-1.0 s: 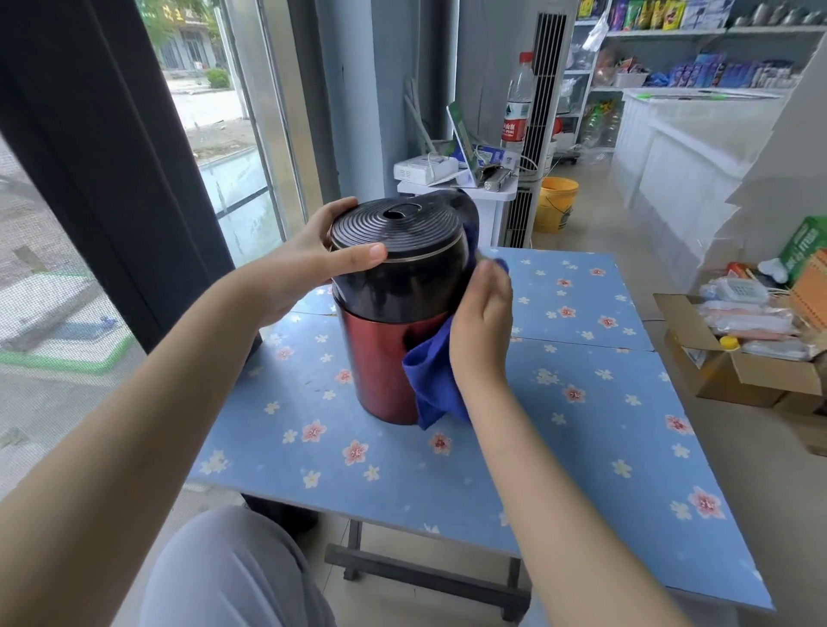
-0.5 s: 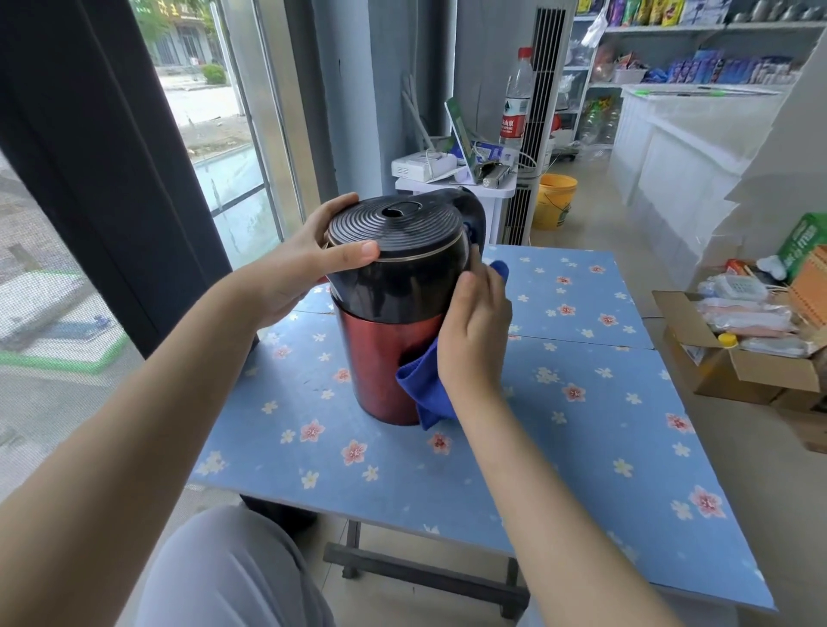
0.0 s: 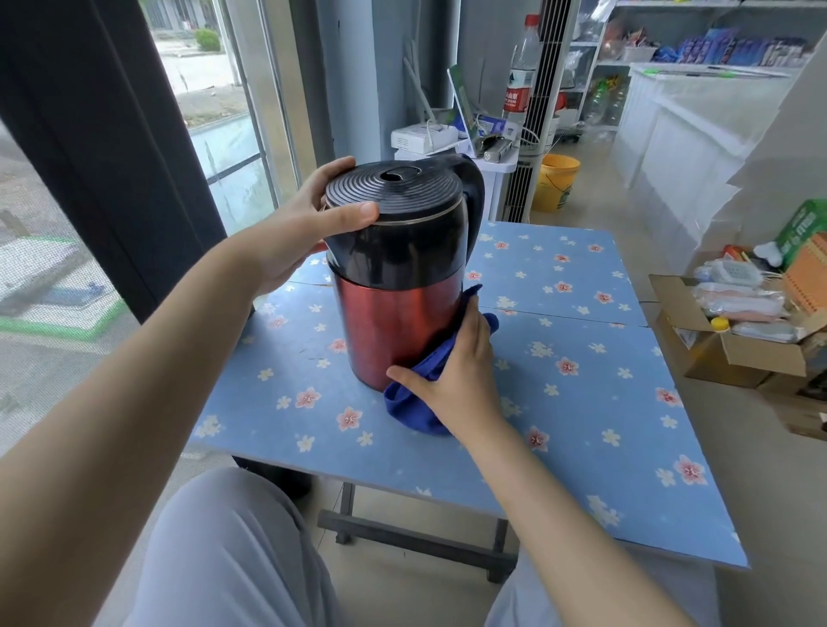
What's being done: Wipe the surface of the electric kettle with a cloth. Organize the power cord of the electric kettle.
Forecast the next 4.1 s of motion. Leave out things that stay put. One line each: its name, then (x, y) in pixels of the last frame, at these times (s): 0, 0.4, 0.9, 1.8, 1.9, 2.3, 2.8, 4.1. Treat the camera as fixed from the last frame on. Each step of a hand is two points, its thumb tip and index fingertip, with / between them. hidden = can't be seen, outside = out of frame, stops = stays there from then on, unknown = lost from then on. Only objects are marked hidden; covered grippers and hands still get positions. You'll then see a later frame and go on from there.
red and black electric kettle: (398, 281) (394, 283) (382, 280) (389, 282) (389, 283) (388, 282) (392, 281) (430, 244)
blue cloth: (426, 381) (411, 365) (402, 317) (394, 372) (395, 374) (390, 342) (414, 380) (512, 296)
left hand: (385, 218)/(366, 165) (383, 217)/(357, 165) (389, 215)/(351, 166) (391, 214)/(344, 167) (390, 215)/(345, 168) (386, 214)/(344, 167) (390, 214)/(337, 164) (406, 178)/(397, 144)
right hand: (388, 369)/(470, 297) (375, 316)/(466, 262) (408, 262)/(467, 225) (427, 292)/(461, 263) (428, 302)/(460, 273) (437, 266)/(475, 242) (449, 317)/(467, 294) (546, 204)/(545, 190)

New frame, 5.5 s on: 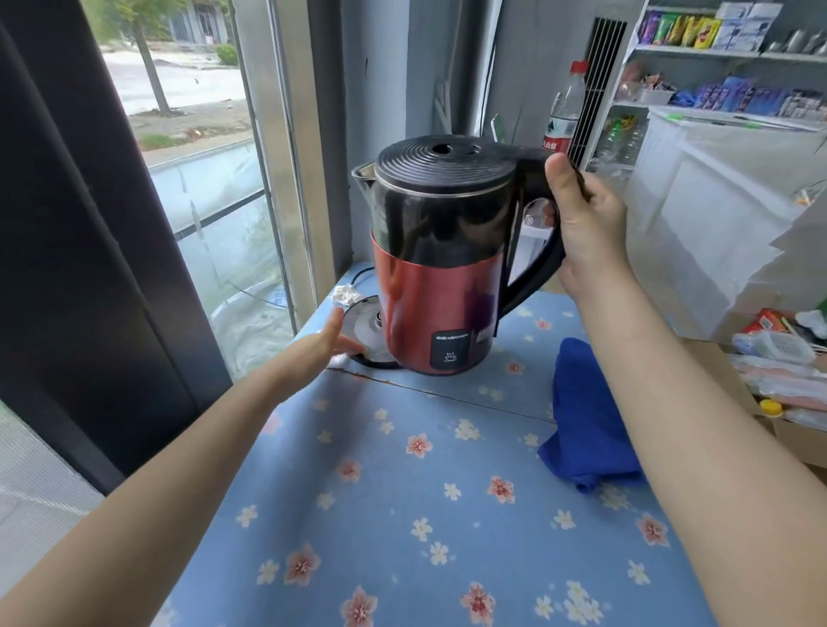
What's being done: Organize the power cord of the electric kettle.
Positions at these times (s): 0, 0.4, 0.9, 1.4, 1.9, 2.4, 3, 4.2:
red and black electric kettle: (442, 259) (393, 253) (381, 256) (381, 256) (373, 257) (392, 262) (391, 263) (380, 268)
black power cord with plug: hidden (447, 313) (447, 313) (447, 313) (444, 314) (466, 318) (543, 306) (509, 320)
left hand: (341, 307)/(369, 352) (370, 261)/(351, 224) (378, 279)/(324, 240) (379, 282)/(336, 227) (371, 280)/(327, 227) (389, 288)/(345, 224) (378, 281)/(348, 225) (374, 286)/(318, 251)
right hand: (549, 148)/(547, 180) (478, 168)/(484, 192) (453, 161)/(453, 185) (470, 193)/(458, 195) (437, 322)/(442, 309) (456, 326)/(459, 315) (541, 314)/(537, 305) (483, 190)/(455, 203)

